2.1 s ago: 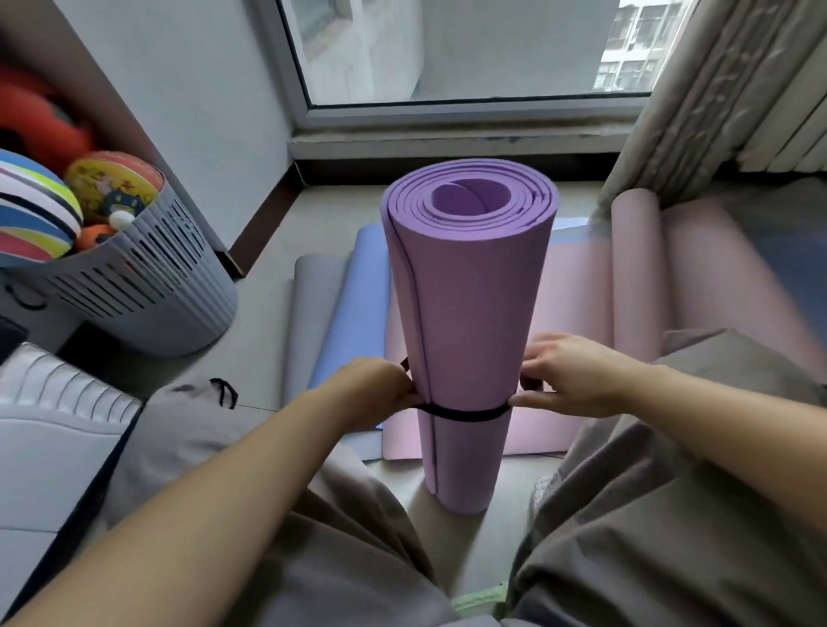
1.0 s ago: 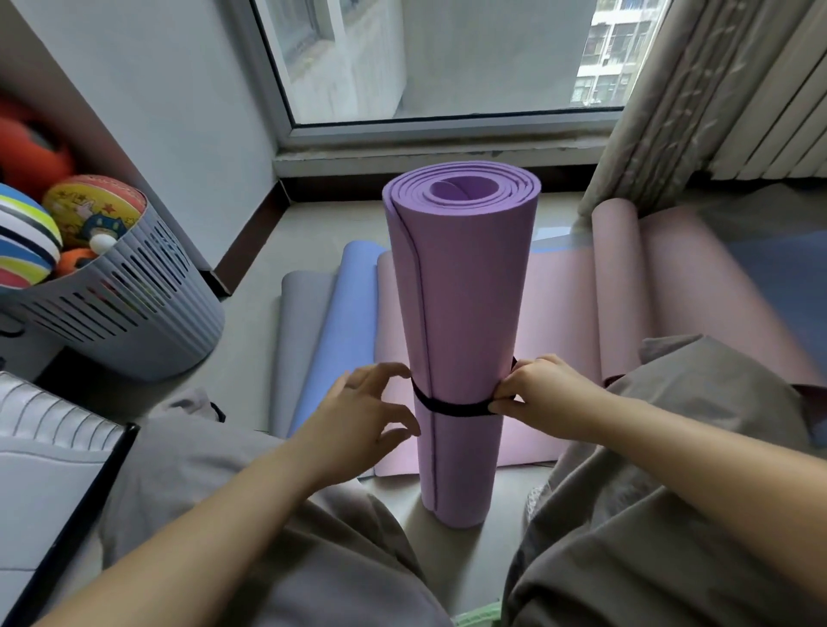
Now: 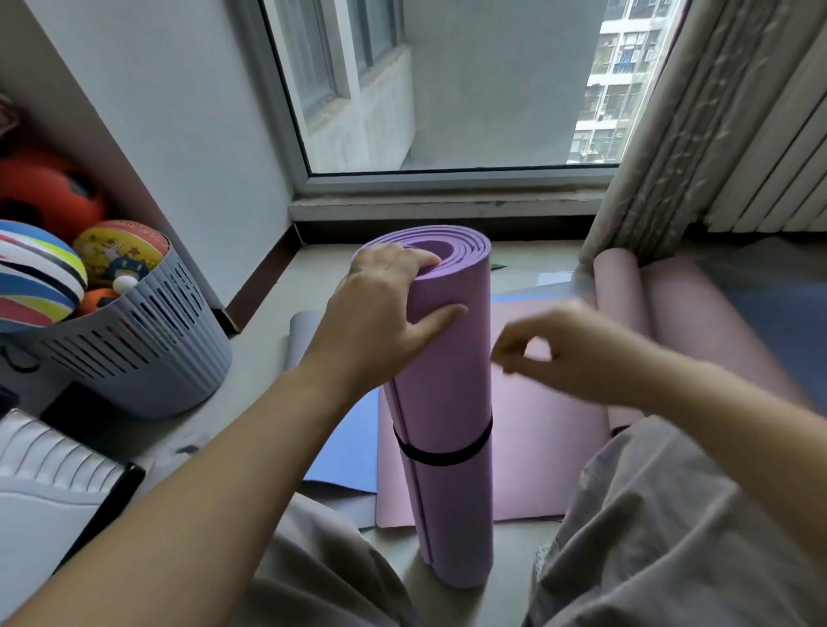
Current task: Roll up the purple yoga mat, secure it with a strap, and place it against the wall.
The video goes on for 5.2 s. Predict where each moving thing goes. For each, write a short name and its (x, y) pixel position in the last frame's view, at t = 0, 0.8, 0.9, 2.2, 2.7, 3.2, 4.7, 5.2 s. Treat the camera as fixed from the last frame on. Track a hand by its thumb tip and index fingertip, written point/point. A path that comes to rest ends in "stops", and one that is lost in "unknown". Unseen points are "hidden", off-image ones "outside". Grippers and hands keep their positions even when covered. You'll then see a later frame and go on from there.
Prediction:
purple yoga mat: (442, 401) (417, 378) (407, 367) (316, 213) (307, 177) (300, 177) (291, 177) (281, 166)
black elastic strap: (445, 458) (416, 442) (405, 427) (300, 240) (290, 198) (290, 181) (281, 163) (279, 158)
left hand: (461, 303)/(433, 262) (319, 257)/(339, 187) (292, 230)/(309, 160) (249, 176)/(249, 133) (241, 131)/(242, 100) (251, 102)/(250, 79) (250, 102)/(240, 72) (270, 156)/(273, 151)
right hand: (501, 357)/(495, 365) (427, 264)/(392, 203) (392, 248)/(359, 183) (308, 176)/(294, 143) (288, 139)/(279, 108) (282, 119)/(277, 97) (266, 92)/(255, 64) (292, 160)/(293, 160)

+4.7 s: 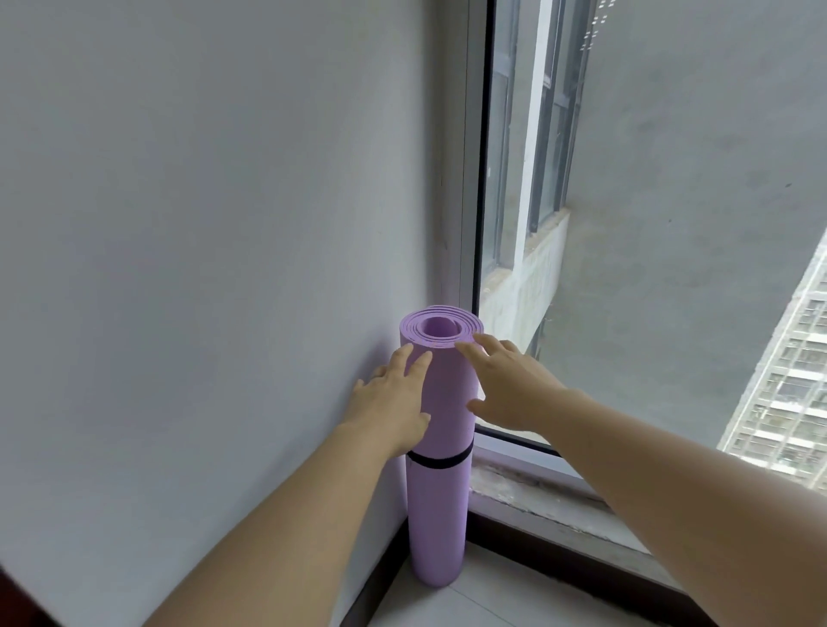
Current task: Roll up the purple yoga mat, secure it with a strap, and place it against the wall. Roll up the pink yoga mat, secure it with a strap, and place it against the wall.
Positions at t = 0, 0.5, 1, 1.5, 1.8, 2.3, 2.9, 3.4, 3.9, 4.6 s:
purple yoga mat: (441, 442) outside stops
left hand: (426, 410)/(423, 345) outside/(457, 589) outside unknown
right hand: (466, 397)/(456, 335) outside/(501, 620) unknown

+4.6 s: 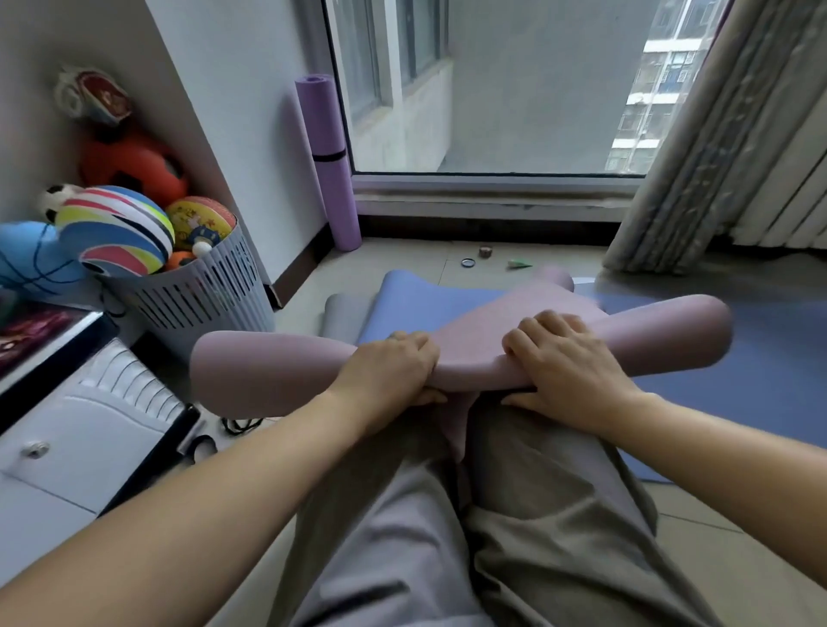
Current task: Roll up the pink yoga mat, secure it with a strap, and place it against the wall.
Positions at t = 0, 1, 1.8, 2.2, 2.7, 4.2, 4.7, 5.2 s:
pink yoga mat: (476, 356) (480, 412) (481, 398) (477, 386) (471, 381) (481, 408) (477, 392) (484, 385)
left hand: (451, 386)/(425, 354) (452, 410)/(442, 416) (452, 409)/(442, 408) (438, 405)/(434, 390) (427, 370)/(432, 373) (436, 414)/(435, 414) (442, 388)/(440, 383) (448, 404)/(443, 366)
right hand: (513, 406)/(522, 352) (507, 399)/(545, 416) (516, 427)/(528, 402) (512, 388)/(519, 397) (517, 374)/(512, 367) (512, 435)/(510, 402) (510, 395)/(498, 372) (512, 390)/(501, 373)

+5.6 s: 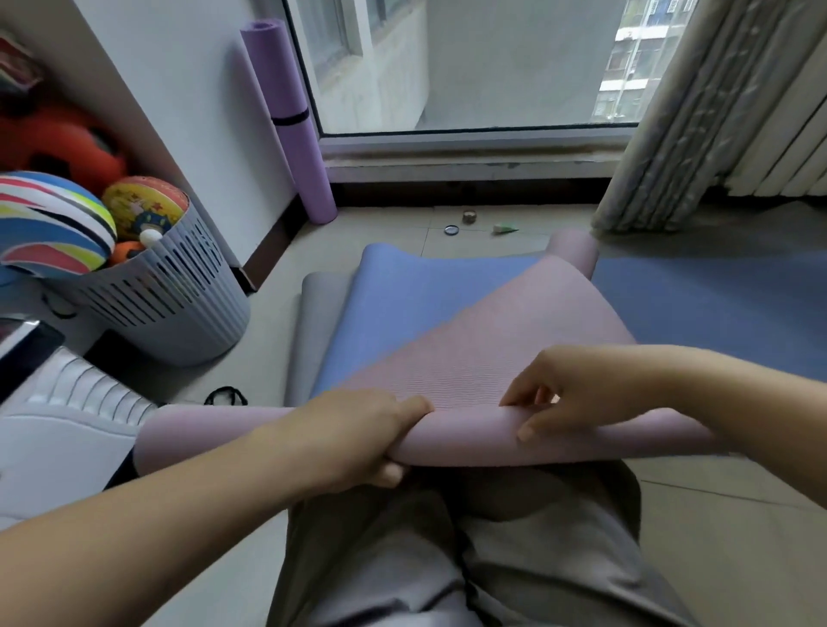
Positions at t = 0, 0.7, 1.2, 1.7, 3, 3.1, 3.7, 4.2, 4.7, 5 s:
pink yoga mat: (465, 414) (463, 418) (459, 403) (454, 408) (453, 418) (449, 416) (459, 406) (471, 435) (469, 430) (451, 432)
left hand: (394, 458)/(425, 416) (423, 470)/(437, 401) (415, 435)/(437, 380) (393, 437)/(420, 382) (388, 463)/(418, 408) (383, 462)/(414, 412) (394, 448)/(428, 386) (406, 487)/(435, 419) (408, 474)/(428, 415) (390, 464)/(440, 387)
right hand: (512, 427)/(495, 408) (478, 468)/(487, 412) (471, 443)/(474, 397) (497, 444)/(472, 391) (492, 471)/(473, 398) (491, 468)/(467, 395) (519, 462)/(501, 409) (510, 504)/(484, 432) (513, 491)/(481, 426) (497, 504)/(458, 438)

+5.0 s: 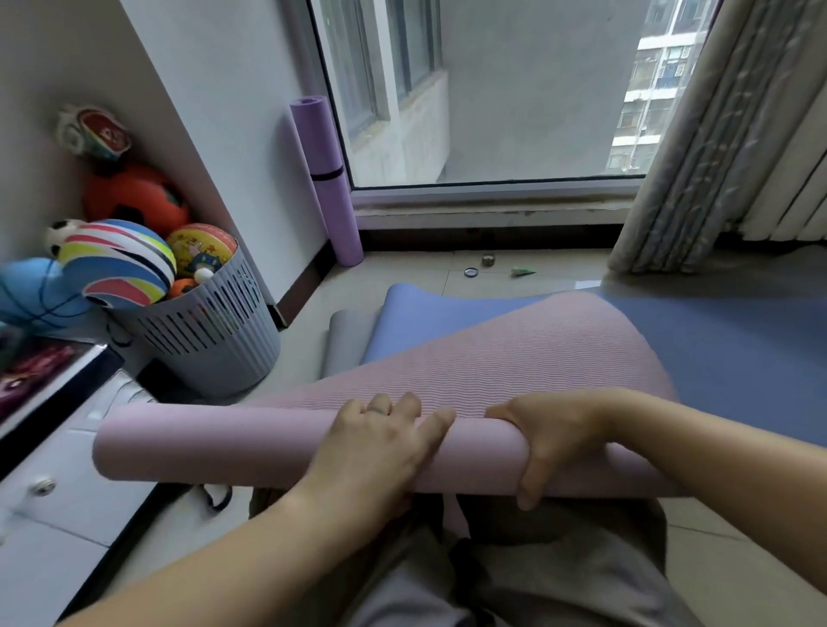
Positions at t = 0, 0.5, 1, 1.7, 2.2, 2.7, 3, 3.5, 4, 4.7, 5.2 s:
pink yoga mat: (472, 437) (470, 410) (474, 441) (473, 465) (472, 440) (468, 447) (480, 417) (490, 460) (487, 438) (490, 421) (493, 457)
left hand: (416, 465)/(462, 394) (404, 454)/(438, 373) (425, 493)/(464, 430) (419, 515)/(464, 437) (419, 478)/(453, 398) (416, 492)/(445, 426) (427, 441)/(458, 368) (435, 507)/(464, 428) (441, 475)/(473, 392) (453, 462)/(480, 383) (459, 508)/(488, 420)
right hand: (514, 504)/(478, 445) (512, 454)/(486, 392) (508, 491)/(485, 419) (504, 527)/(475, 446) (515, 493)/(488, 444) (511, 515)/(480, 418) (517, 465)/(492, 403) (533, 522)/(494, 424) (522, 490)/(496, 409) (527, 467)/(496, 392) (521, 519)/(487, 454)

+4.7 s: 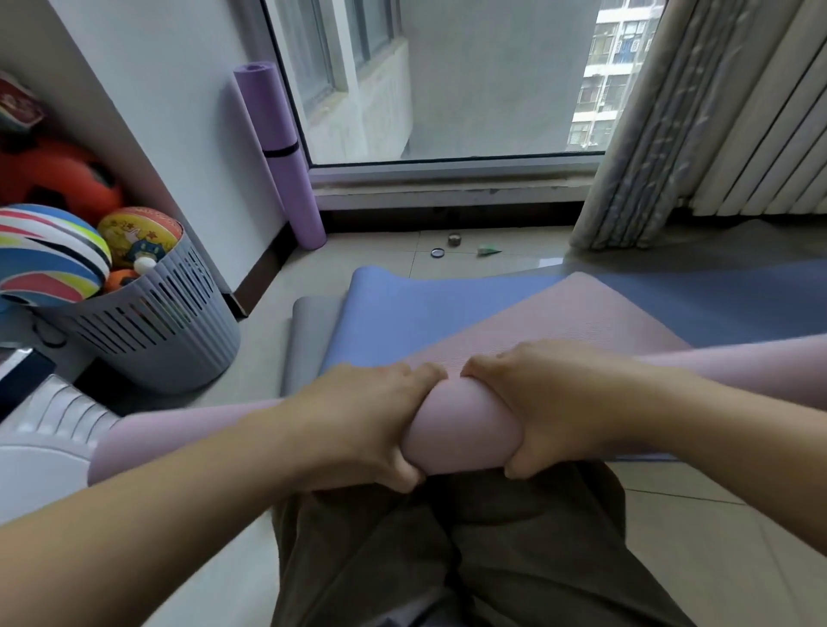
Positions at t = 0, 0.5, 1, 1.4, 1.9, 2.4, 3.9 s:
pink yoga mat: (461, 414) (465, 447) (460, 432) (463, 405) (457, 471) (449, 442) (453, 446)
left hand: (423, 458)/(450, 374) (432, 502)/(459, 410) (435, 475)/(460, 383) (429, 437)/(461, 343) (436, 528)/(464, 436) (432, 498)/(457, 400) (428, 493)/(457, 403)
right hand: (500, 459)/(467, 382) (495, 509)/(459, 444) (488, 478)/(463, 402) (482, 453)/(451, 383) (486, 529)/(448, 431) (469, 498)/(452, 400) (475, 505)/(450, 403)

